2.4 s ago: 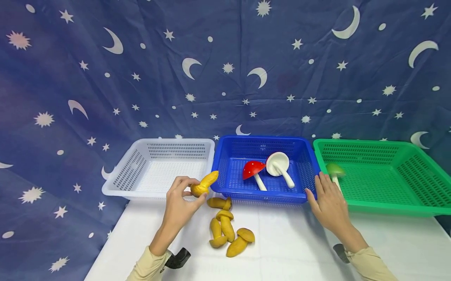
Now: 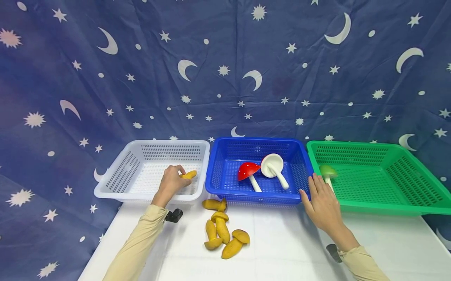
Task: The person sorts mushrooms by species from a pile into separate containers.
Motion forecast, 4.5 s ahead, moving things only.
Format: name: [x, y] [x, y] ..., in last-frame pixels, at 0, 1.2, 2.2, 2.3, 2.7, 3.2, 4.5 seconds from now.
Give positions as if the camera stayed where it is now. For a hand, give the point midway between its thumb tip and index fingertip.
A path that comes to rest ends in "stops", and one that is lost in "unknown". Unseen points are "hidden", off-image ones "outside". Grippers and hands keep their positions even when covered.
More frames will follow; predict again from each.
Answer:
left hand: [187, 178] [193, 180] [201, 202] [202, 205] [206, 215] [210, 226] [217, 240]

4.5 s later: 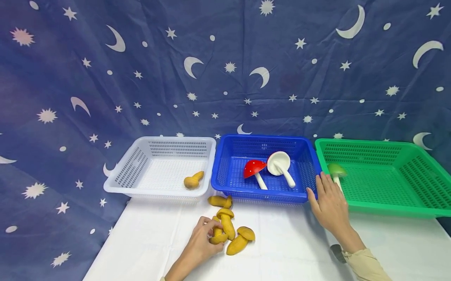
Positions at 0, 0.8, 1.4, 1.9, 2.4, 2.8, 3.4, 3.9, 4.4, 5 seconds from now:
yellow-brown toy mushroom: [218, 233] [214, 226] [210, 215] [199, 199] [186, 184] [183, 179] [173, 174] [175, 173] [178, 176] [180, 183]
left hand: [222, 237] [217, 228] [211, 221] [199, 208] [185, 195] [180, 189] [172, 180] [172, 178] [176, 179] [177, 180]

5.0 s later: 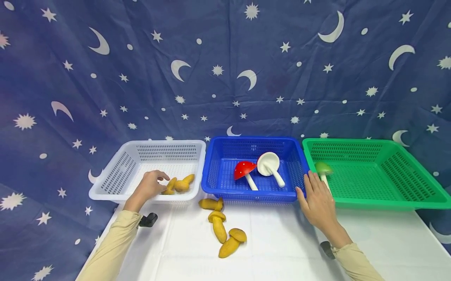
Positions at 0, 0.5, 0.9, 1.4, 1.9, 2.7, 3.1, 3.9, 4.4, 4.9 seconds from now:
yellow-brown toy mushroom: [233, 243] [233, 243] [233, 243] [233, 243] [233, 243] [233, 243] [233, 242] [236, 240] [231, 234] [216, 217]
left hand: [167, 183] [173, 181] [183, 187] [198, 199] [211, 214] [227, 235] [239, 242] [239, 239] [236, 235] [222, 217]

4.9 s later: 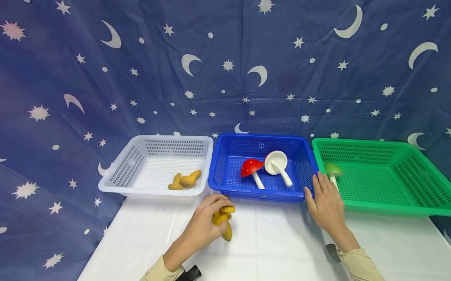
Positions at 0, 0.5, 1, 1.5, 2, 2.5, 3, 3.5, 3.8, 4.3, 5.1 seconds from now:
yellow-brown toy mushroom: [223, 215] [203, 199] [192, 187] [181, 178] [172, 170] [166, 167] [166, 166] [167, 170] [168, 177] stops
left hand: [228, 215] [208, 199] [196, 187] [186, 178] [175, 171] [168, 167] [168, 167] [168, 168] [169, 170] [174, 171] [191, 181]

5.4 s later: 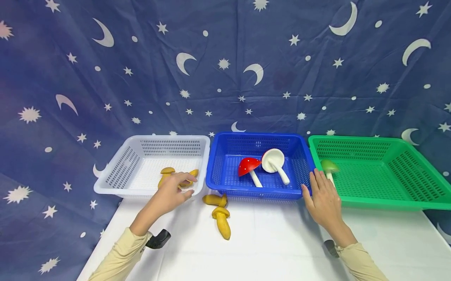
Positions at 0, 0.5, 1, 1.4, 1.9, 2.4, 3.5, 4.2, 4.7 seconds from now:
yellow-brown toy mushroom: [223, 222] [223, 222] [223, 222] [223, 222] [223, 223] [223, 223] [220, 224] [207, 203] [197, 186]
left hand: [195, 186] [206, 198] [215, 206] [221, 211] [227, 217] [227, 218] [222, 214] [206, 194] [195, 178]

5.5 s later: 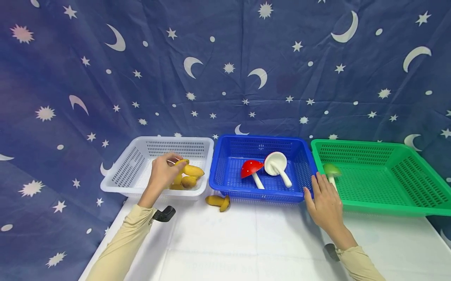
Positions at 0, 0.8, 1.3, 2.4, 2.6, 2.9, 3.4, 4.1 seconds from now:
yellow-brown toy mushroom: [190, 169] [189, 158] [192, 158] [189, 166] stops
left hand: [184, 161] [183, 150] [185, 153] [184, 160] [189, 159] [195, 158] [204, 163] [208, 174]

